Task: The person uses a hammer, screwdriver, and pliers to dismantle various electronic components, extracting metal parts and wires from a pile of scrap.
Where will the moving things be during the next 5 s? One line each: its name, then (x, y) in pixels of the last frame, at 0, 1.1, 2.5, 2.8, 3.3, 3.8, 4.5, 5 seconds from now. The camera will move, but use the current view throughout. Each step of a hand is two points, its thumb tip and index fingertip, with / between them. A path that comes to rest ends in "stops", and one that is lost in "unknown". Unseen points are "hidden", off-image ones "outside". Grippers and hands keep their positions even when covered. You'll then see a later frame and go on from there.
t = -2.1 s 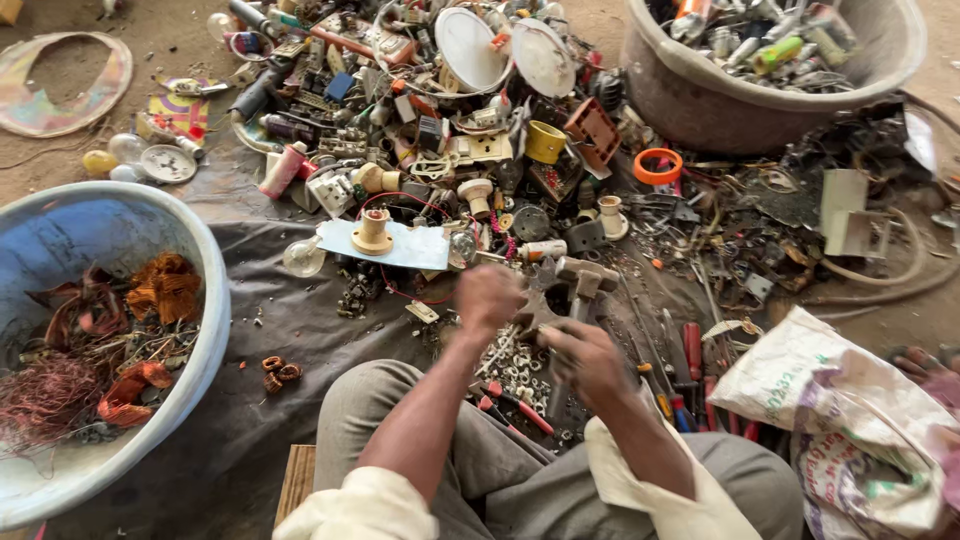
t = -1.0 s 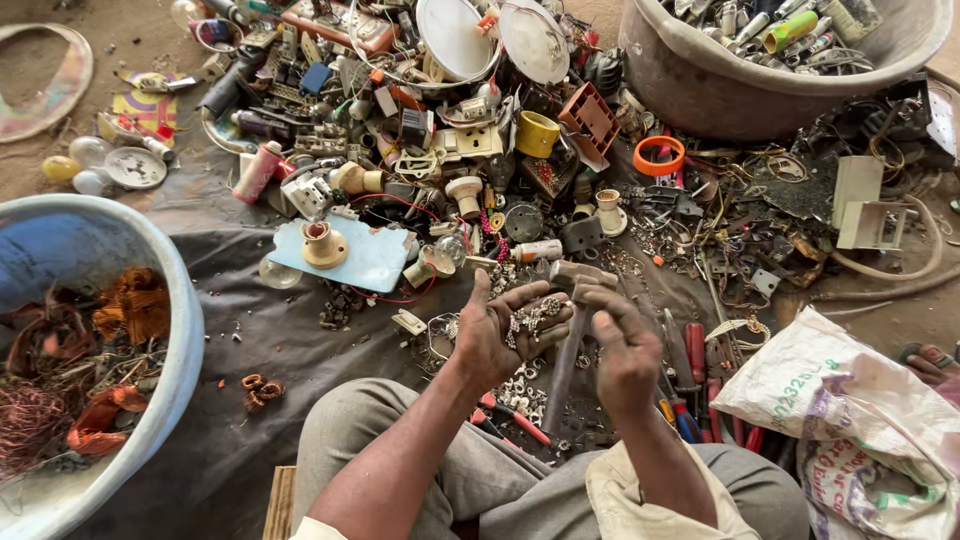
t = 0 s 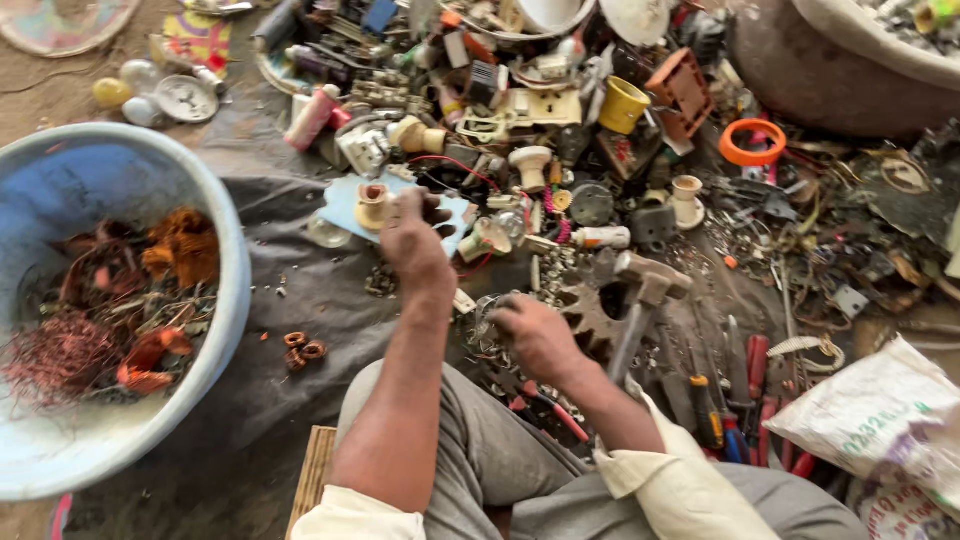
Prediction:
bent white wire: hidden hidden (574, 315) (574, 324) (590, 319) (583, 316) (550, 282) (602, 301)
left hand: (408, 191)/(425, 192) (527, 289)/(529, 291) (581, 278)/(564, 280) (579, 288)/(568, 290) (545, 333)/(535, 324) (566, 328)/(553, 325) (503, 313)/(501, 307) (515, 264)/(511, 271)
right hand: (497, 326)/(493, 313) (607, 337)/(604, 320) (577, 325)/(574, 334) (597, 330)/(585, 321) (648, 300)/(641, 282) (604, 302)/(601, 290) (576, 260)/(569, 260) (706, 310)/(710, 295)

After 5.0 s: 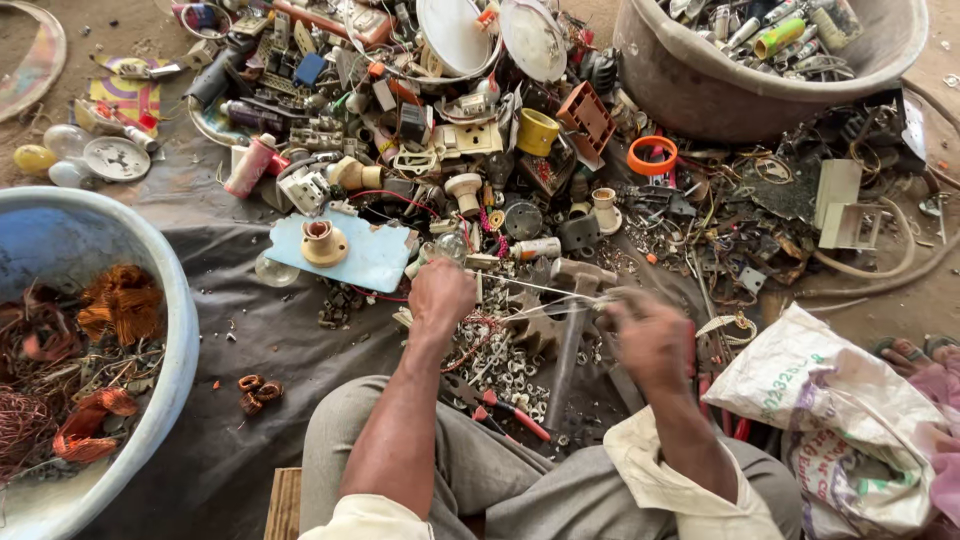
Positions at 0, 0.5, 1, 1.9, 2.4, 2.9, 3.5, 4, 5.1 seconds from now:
left hand: (458, 280)/(456, 288) (566, 322)/(553, 246) (526, 281)/(532, 300) (449, 245)/(454, 262) (534, 300)/(538, 276) (527, 289)/(535, 294) (537, 309)/(536, 298) (493, 280)/(498, 272) (467, 257)/(468, 261)
right hand: (633, 301)/(635, 287) (590, 297)/(578, 282) (575, 294)/(562, 297) (549, 330)/(539, 315) (568, 298)/(558, 285) (567, 327)/(546, 297) (548, 317)/(537, 303) (543, 326)/(539, 316) (530, 431)/(547, 430)

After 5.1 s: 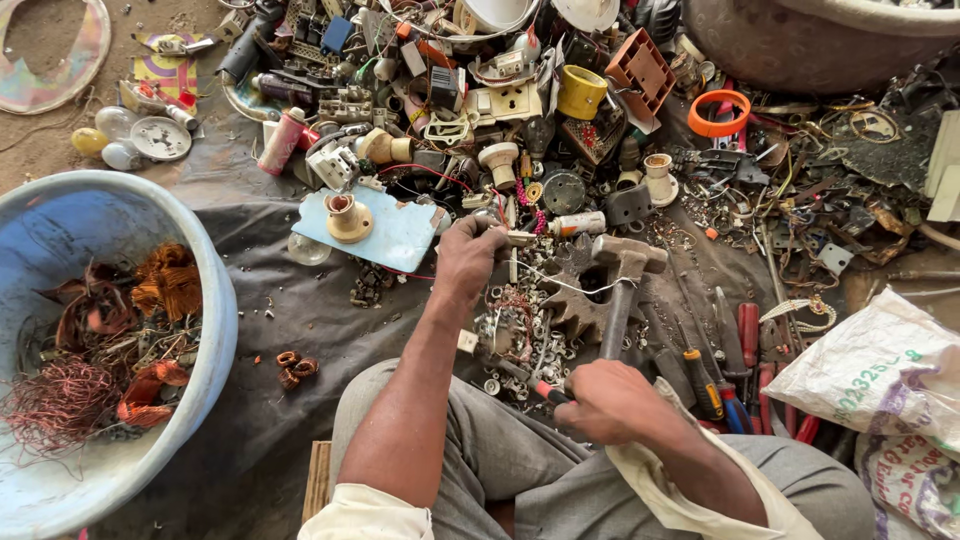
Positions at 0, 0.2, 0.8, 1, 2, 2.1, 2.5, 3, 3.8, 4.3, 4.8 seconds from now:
red-handled pliers: (546, 390) (554, 385) (616, 297) (579, 286) (537, 290) (539, 289) (536, 294) (564, 303) (557, 314) (541, 344) (556, 358)
small copper wire coil: (513, 312) (518, 313) (514, 261) (514, 236) (503, 222) (504, 216) (499, 246) (496, 246) (492, 212) (519, 248) (536, 291)
left hand: (504, 229)/(505, 233) (528, 298)/(529, 306) (517, 257)/(519, 256) (502, 226)/(509, 224) (505, 229)/(505, 228) (504, 227)/(507, 227) (492, 229)/(502, 230) (483, 231)/(484, 228) (438, 192)/(493, 190) (499, 218)/(527, 226) (509, 258)/(540, 276)
right hand: (566, 413)/(586, 412) (559, 394)/(578, 399) (625, 349)/(615, 320) (574, 339)/(554, 305) (540, 338)/(540, 335) (542, 336)/(542, 336) (549, 322)/(542, 311) (562, 342)/(568, 323) (565, 356)/(547, 335) (552, 369)/(558, 358) (545, 295)/(538, 291)

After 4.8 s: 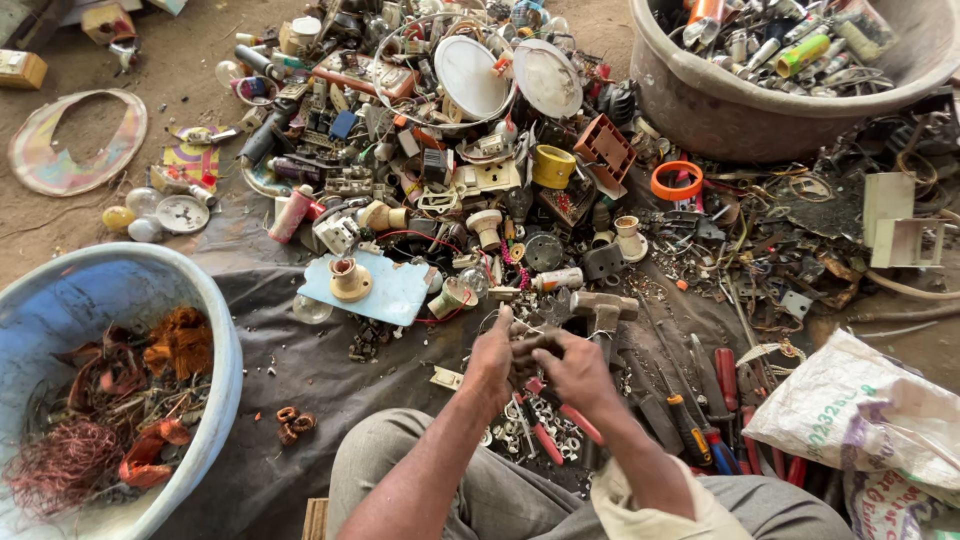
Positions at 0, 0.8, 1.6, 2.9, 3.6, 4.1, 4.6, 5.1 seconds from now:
red-handled pliers: (546, 414) (529, 399) (530, 468) (554, 445) stops
small copper wire coil: (525, 348) (476, 348) (519, 334) (533, 342) (535, 337) (541, 342) (535, 352) (536, 337)
left hand: (499, 317)/(528, 334) (478, 325)/(479, 317) (515, 334)/(518, 334) (520, 331)/(524, 335) (528, 327)/(531, 340) (513, 346)/(543, 328) (531, 345)/(538, 329) (529, 335)/(529, 328)
right hand: (533, 352)/(527, 348) (530, 403)/(536, 389) (518, 442)/(528, 440) (544, 348)/(535, 344) (540, 358)/(550, 325) (577, 311)/(530, 318) (557, 326)/(539, 311) (544, 335)/(538, 326)

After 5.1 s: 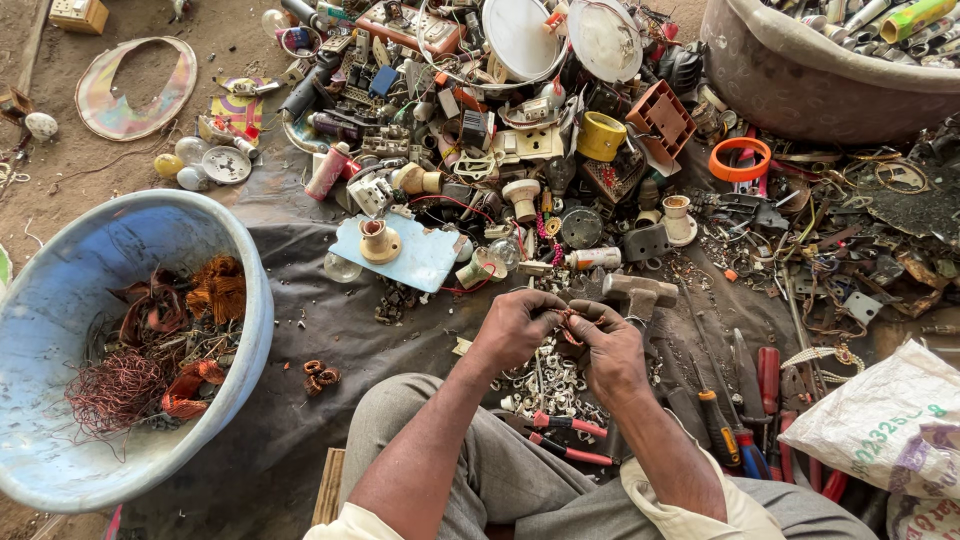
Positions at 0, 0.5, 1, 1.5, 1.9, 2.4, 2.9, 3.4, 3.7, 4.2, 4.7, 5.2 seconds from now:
black and silver plastic component: hidden hidden hidden hidden hidden hidden hidden hidden hidden (551, 112) (584, 314) (573, 322)
small copper wire coil: (569, 318) (566, 323) (570, 326) (596, 326) (612, 339) (580, 321) hidden hidden hidden hidden hidden hidden
left hand: (562, 316)/(562, 308) (559, 322)/(560, 318) (556, 326)/(552, 311) (531, 305)/(540, 287) (535, 296)/(535, 290) (575, 337)/(584, 325) (561, 469)/(567, 484) (454, 98)/(430, 78) (598, 196)/(578, 145) (556, 151)/(552, 152) (535, 303)/(552, 311) (554, 295)/(556, 311)
right hand: (577, 317)/(572, 307) (575, 319)/(574, 307) (567, 336)/(570, 303) (608, 326)/(599, 314) (635, 338)/(622, 335) (579, 327)/(579, 306) (623, 375)/(629, 334) (604, 387)/(609, 343) (596, 393)/(598, 345) (598, 389)/(598, 344) (606, 335)/(610, 305) (596, 323)/(593, 318)

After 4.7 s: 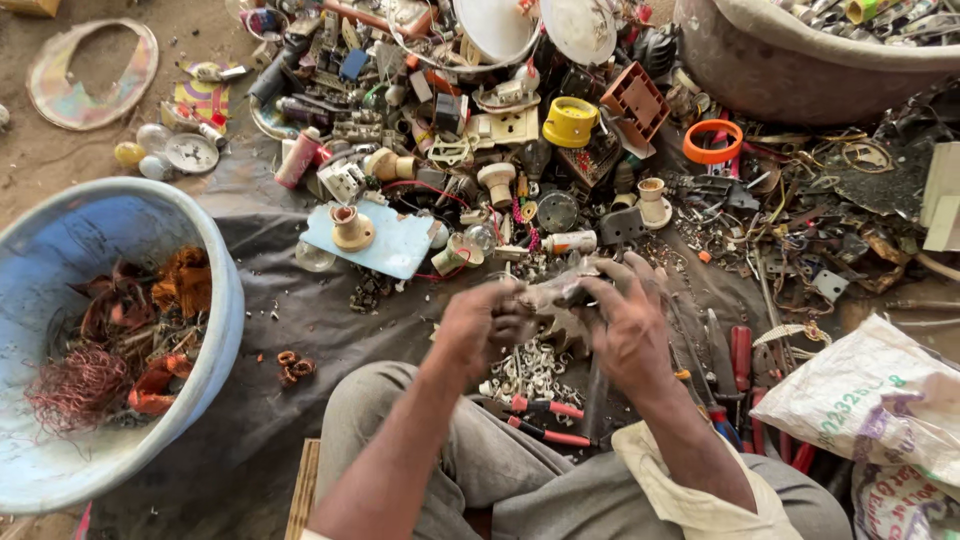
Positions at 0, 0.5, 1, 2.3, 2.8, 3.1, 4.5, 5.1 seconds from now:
hammer: (603, 322) (603, 322) (603, 322) (603, 322) (603, 322) (603, 322) (626, 285) (649, 276)
black and silver plastic component: (558, 291) (547, 300) (542, 292) (522, 288) (545, 271) (537, 291) (523, 272) (528, 272)
left hand: (509, 282)/(527, 290) (527, 274)/(531, 290) (531, 282)/(523, 292) (498, 251)/(501, 269) (516, 301)/(515, 248) (518, 274)/(520, 264) (515, 275)/(503, 266) (517, 274)/(504, 267)
right hand: (579, 312)/(583, 281) (570, 300)/(568, 295) (521, 332)/(551, 278) (550, 321)/(549, 291) (581, 281)/(596, 269) (570, 284)/(586, 279) (612, 320)/(619, 325) (618, 325)/(639, 304)

